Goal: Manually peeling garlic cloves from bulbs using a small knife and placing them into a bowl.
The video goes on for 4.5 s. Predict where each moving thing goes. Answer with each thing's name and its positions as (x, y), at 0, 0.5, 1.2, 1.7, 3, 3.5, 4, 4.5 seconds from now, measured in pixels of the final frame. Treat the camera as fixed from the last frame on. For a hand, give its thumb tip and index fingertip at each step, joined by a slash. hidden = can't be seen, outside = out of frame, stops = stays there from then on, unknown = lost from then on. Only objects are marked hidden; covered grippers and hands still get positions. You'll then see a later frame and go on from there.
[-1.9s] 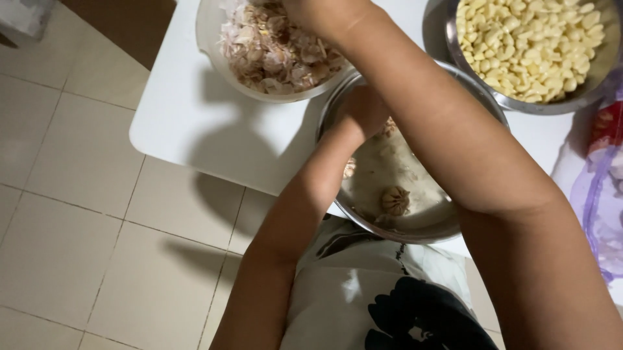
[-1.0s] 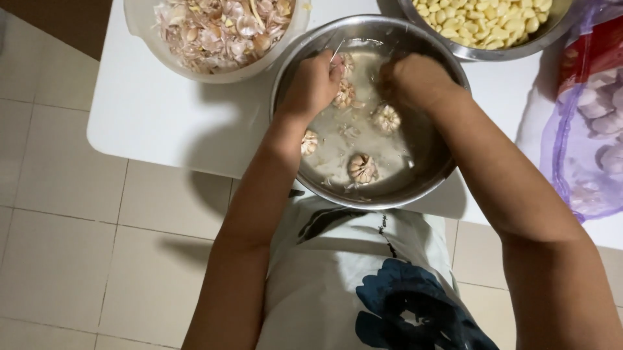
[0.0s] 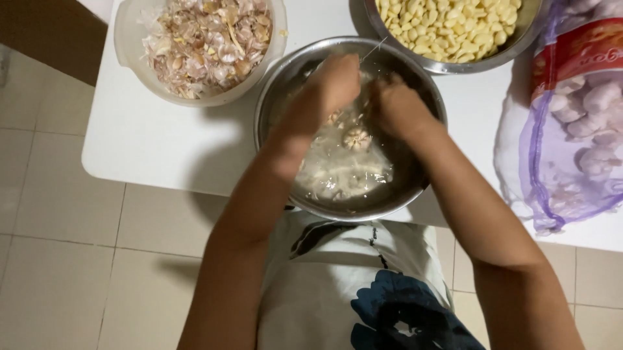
small knife with teal handle: (370, 53) (340, 110) (331, 121) (325, 128) hidden hidden hidden (310, 127)
garlic bulb: (349, 154) (361, 122) (360, 134) (377, 130) (361, 129) (366, 130) (377, 131) (340, 114)
left hand: (343, 82)/(345, 87) (365, 120)/(362, 103) (348, 131)/(353, 117) (342, 117)/(345, 110) (370, 139)/(353, 123) (359, 122)/(361, 112) (367, 133)/(375, 127) (333, 103)/(333, 97)
right hand: (373, 112)/(376, 96) (355, 139)/(369, 95) (357, 144)/(362, 110) (382, 132)/(385, 108) (373, 131)/(362, 118) (365, 136)/(368, 112) (387, 124)/(376, 119) (341, 165)/(340, 160)

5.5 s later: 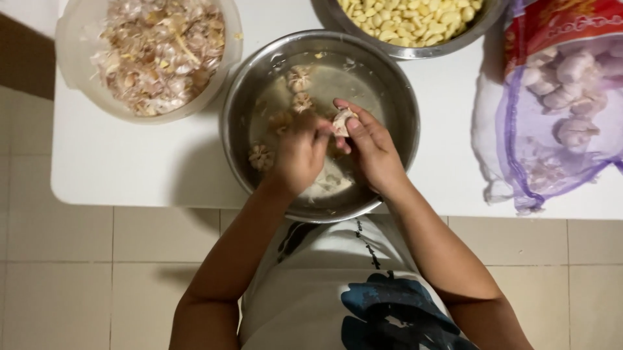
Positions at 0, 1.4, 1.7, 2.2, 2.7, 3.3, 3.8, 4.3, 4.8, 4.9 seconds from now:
small knife with teal handle: hidden hidden hidden (301, 126) (330, 125) (312, 131) (320, 127) (327, 122) (304, 133) (303, 131)
garlic bulb: (344, 122) (325, 137) (333, 125) (344, 116) (342, 120) (341, 122) (333, 125) (341, 124) (328, 122) (331, 119)
right hand: (352, 123)/(338, 104) (329, 142)/(321, 122) (334, 133)/(337, 104) (345, 124)/(350, 99) (340, 130)/(345, 103) (349, 122)/(346, 107) (330, 133)/(334, 109) (335, 130)/(340, 108) (334, 131)/(341, 107) (337, 129)/(346, 107)

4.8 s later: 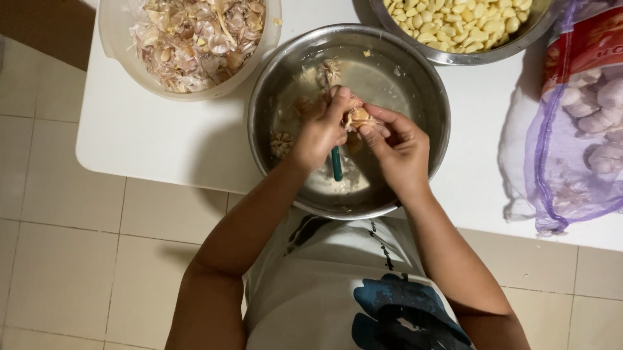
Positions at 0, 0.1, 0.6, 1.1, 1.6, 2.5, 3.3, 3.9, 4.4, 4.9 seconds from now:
small knife with teal handle: (331, 126) (331, 124) (346, 115) (348, 114) (340, 115) (344, 111) (333, 114) (357, 112) stops
garlic bulb: (358, 118) (361, 116) (367, 116) (372, 117) (365, 122) (366, 125) (358, 109) (387, 89) (385, 92) (380, 93)
left hand: (344, 90)/(355, 105) (341, 90)/(356, 105) (366, 113)/(363, 106) (367, 108)/(365, 101) (357, 100)/(367, 100) (364, 109)/(366, 103) (347, 89)/(355, 99) (376, 114)/(380, 80) (371, 113)/(380, 83) (369, 111)/(375, 87)
right hand: (363, 127)/(374, 104) (367, 126)/(378, 104) (373, 118)/(373, 108) (370, 118)/(371, 110) (367, 125)/(369, 115) (362, 127)/(369, 105) (353, 112)/(367, 99) (389, 93)/(394, 80) (386, 93)/(385, 81) (380, 95)/(378, 84)

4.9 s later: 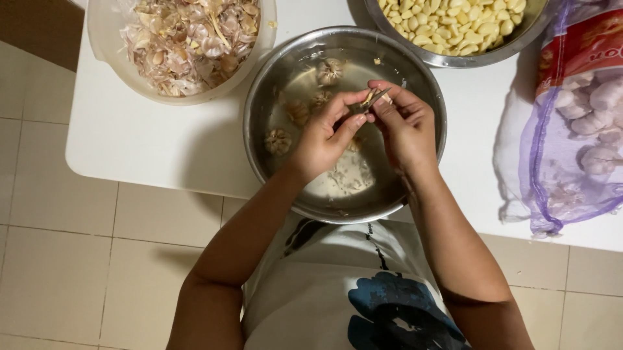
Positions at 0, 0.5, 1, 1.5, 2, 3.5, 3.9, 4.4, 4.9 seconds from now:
small knife with teal handle: (350, 114) (349, 113) (348, 108) (346, 111) (338, 133) hidden (334, 95) (326, 101) (358, 109)
pale garlic clove: hidden hidden hidden hidden hidden hidden hidden (364, 96) (387, 93)
left hand: (365, 116)/(371, 92) (364, 113)/(371, 89) (360, 105)/(361, 91) (355, 106)/(354, 96) (351, 101)/(357, 102) (210, 20)/(206, 11) (369, 107)/(364, 89) (361, 96)/(363, 73) (365, 108)/(381, 79)
right hand: (376, 99)/(373, 88) (376, 99)/(373, 87) (366, 99)/(371, 82) (367, 100)/(369, 84) (374, 105)/(373, 89) (373, 105)/(376, 89) (380, 107)/(381, 90) (386, 102)/(379, 81) (398, 90)/(391, 71)

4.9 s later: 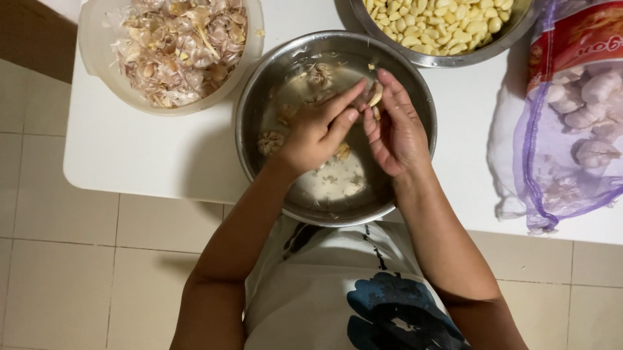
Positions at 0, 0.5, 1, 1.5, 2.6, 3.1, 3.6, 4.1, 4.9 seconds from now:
small knife with teal handle: (345, 115) (357, 117) (337, 105) (351, 113) (349, 119) (349, 113) (342, 124) (347, 116) (331, 137)
small brownish garlic clove: (376, 113) (380, 110) (385, 107) (389, 104) (393, 107) stops
left hand: (351, 114)/(365, 85) (360, 120)/(376, 92) (343, 104)/(357, 79) (359, 114)/(372, 84) (356, 116)/(374, 86) (353, 110)/(373, 85) (357, 114)/(373, 78) (354, 112)/(372, 82) (346, 110)/(361, 85)
right hand: (386, 93)/(379, 75) (386, 95)/(377, 82) (376, 103)/(373, 84) (380, 103)/(385, 80) (378, 99)/(386, 80) (381, 100)/(385, 81) (373, 103)/(384, 86) (370, 101)/(384, 82) (371, 98)/(380, 80)

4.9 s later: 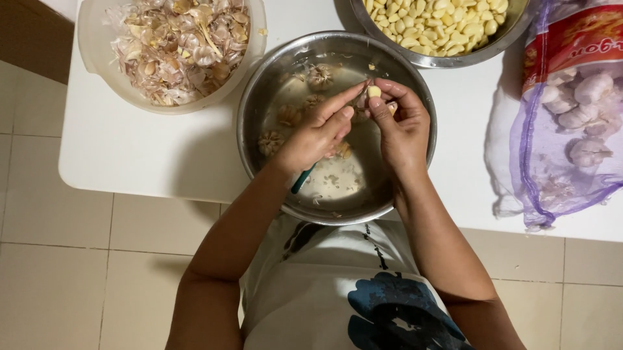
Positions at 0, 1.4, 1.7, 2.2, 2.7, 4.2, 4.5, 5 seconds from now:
small knife with teal handle: (333, 136) hidden (143, 18) (237, 63) (342, 114) (352, 131) (343, 152) (337, 158)
pale garlic clove: (374, 92) (386, 88) (380, 90) hidden hidden hidden hidden hidden
small brownish garlic clove: (391, 108) (381, 118) (380, 112) (379, 101) (377, 89) (375, 108) stops
left hand: (348, 109)/(362, 84) (136, 13)/(148, 23) (156, 17)/(150, 40) (154, 31)/(130, 7) (356, 121)/(365, 93) (359, 124)/(372, 105) (362, 128)/(372, 111) (353, 129)/(363, 107)
right hand: (372, 97)/(380, 79) (389, 88)/(382, 77) (383, 91)/(378, 81) (431, 21)/outside (376, 105)/(382, 77) (383, 112)/(373, 91) (383, 114)/(380, 95) (397, 115)/(378, 98)

